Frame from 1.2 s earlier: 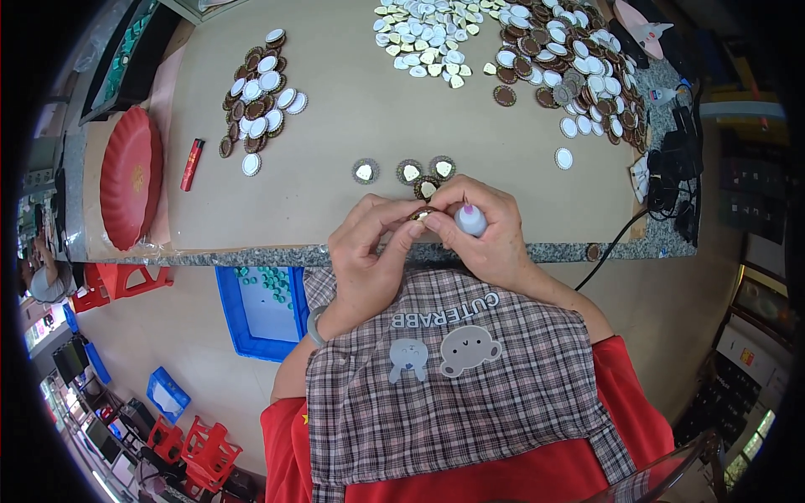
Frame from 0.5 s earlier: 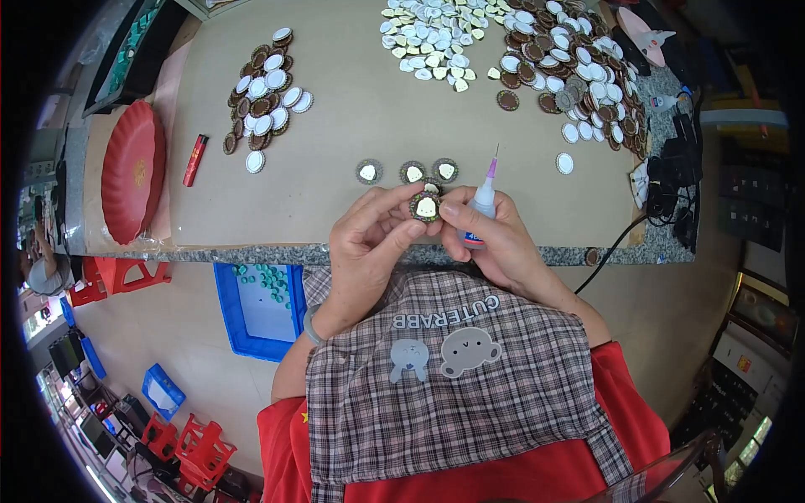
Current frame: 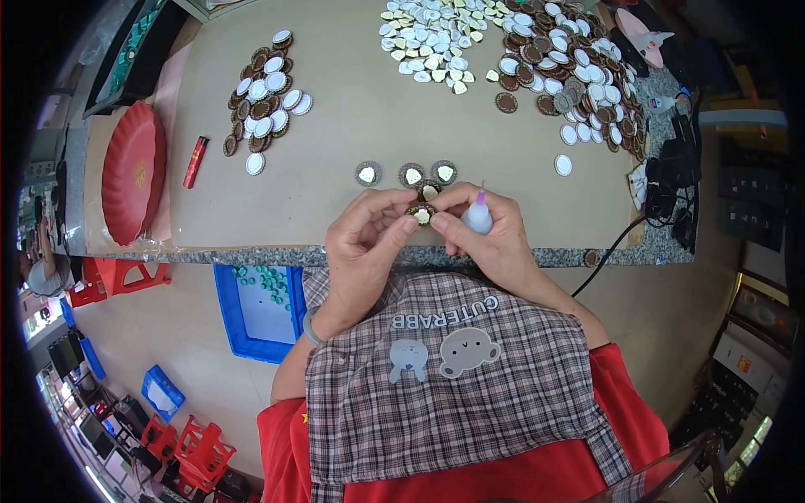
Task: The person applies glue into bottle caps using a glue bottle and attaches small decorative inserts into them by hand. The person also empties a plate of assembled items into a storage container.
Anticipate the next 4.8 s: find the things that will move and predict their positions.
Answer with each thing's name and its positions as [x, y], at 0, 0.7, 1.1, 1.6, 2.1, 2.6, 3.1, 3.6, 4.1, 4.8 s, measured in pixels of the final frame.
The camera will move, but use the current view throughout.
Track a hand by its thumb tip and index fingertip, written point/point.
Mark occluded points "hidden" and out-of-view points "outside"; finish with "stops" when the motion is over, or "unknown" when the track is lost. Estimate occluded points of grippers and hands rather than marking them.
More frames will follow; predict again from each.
glue bottle with purple nozzle: [478, 216] [490, 192] [474, 170] [487, 171] [483, 183] [493, 172] [490, 193] [480, 197] [475, 208] [474, 205]
brown cap with gold insert: [421, 215] [427, 193] [421, 198] stops
brown cap with white back: [255, 163] [255, 163] [252, 162] [310, 181] [363, 186] [378, 200] [390, 202] [391, 201] [384, 196] [391, 197]
left hand: [412, 222]/[413, 195] [327, 188]/[321, 167] [259, 164]/[246, 147] [284, 175]/[310, 148] [339, 190]/[364, 153] [356, 207]/[383, 166] [370, 211]/[392, 173] [373, 210]/[394, 173] [374, 207]/[385, 171] [371, 202]/[392, 169]
right hand: [436, 218]/[432, 216] [445, 194]/[445, 182] [440, 168]/[444, 157] [457, 180]/[459, 147] [478, 189]/[470, 159] [487, 174]/[496, 124] [474, 202]/[499, 138] [473, 207]/[494, 138] [455, 220]/[483, 158] [454, 218]/[483, 155]

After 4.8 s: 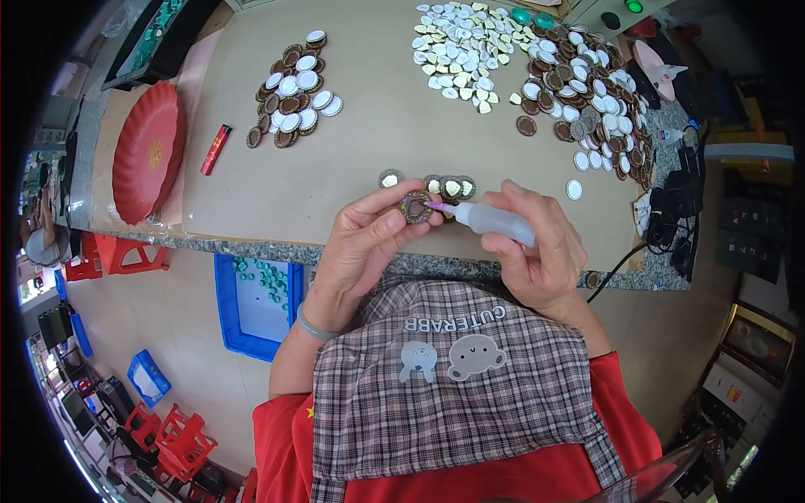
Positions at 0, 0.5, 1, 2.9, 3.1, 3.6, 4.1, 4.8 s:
glue bottle with purple nozzle: [497, 223] [537, 143] [495, 109] [469, 218] [469, 226] [470, 219] [481, 206] [485, 211]
brown cap with white back: [416, 207] [404, 205] [405, 206] [431, 216] stops
gold shield-shaped insert: [484, 107] [484, 107] hidden [431, 216] stops
left hand: [396, 210]/[417, 181] [387, 213]/[405, 181] [387, 213]/[406, 183] [423, 224]/[426, 205] [424, 226]/[427, 208] [423, 227]/[427, 208] [427, 222]/[430, 200] [424, 218]/[431, 206]
right hand: [476, 233]/[511, 177] [519, 154]/[530, 137] [486, 114]/[499, 105] [435, 226]/[447, 211] [435, 229]/[448, 218] [435, 224]/[444, 218] [449, 213]/[445, 211] [453, 217]/[447, 216]

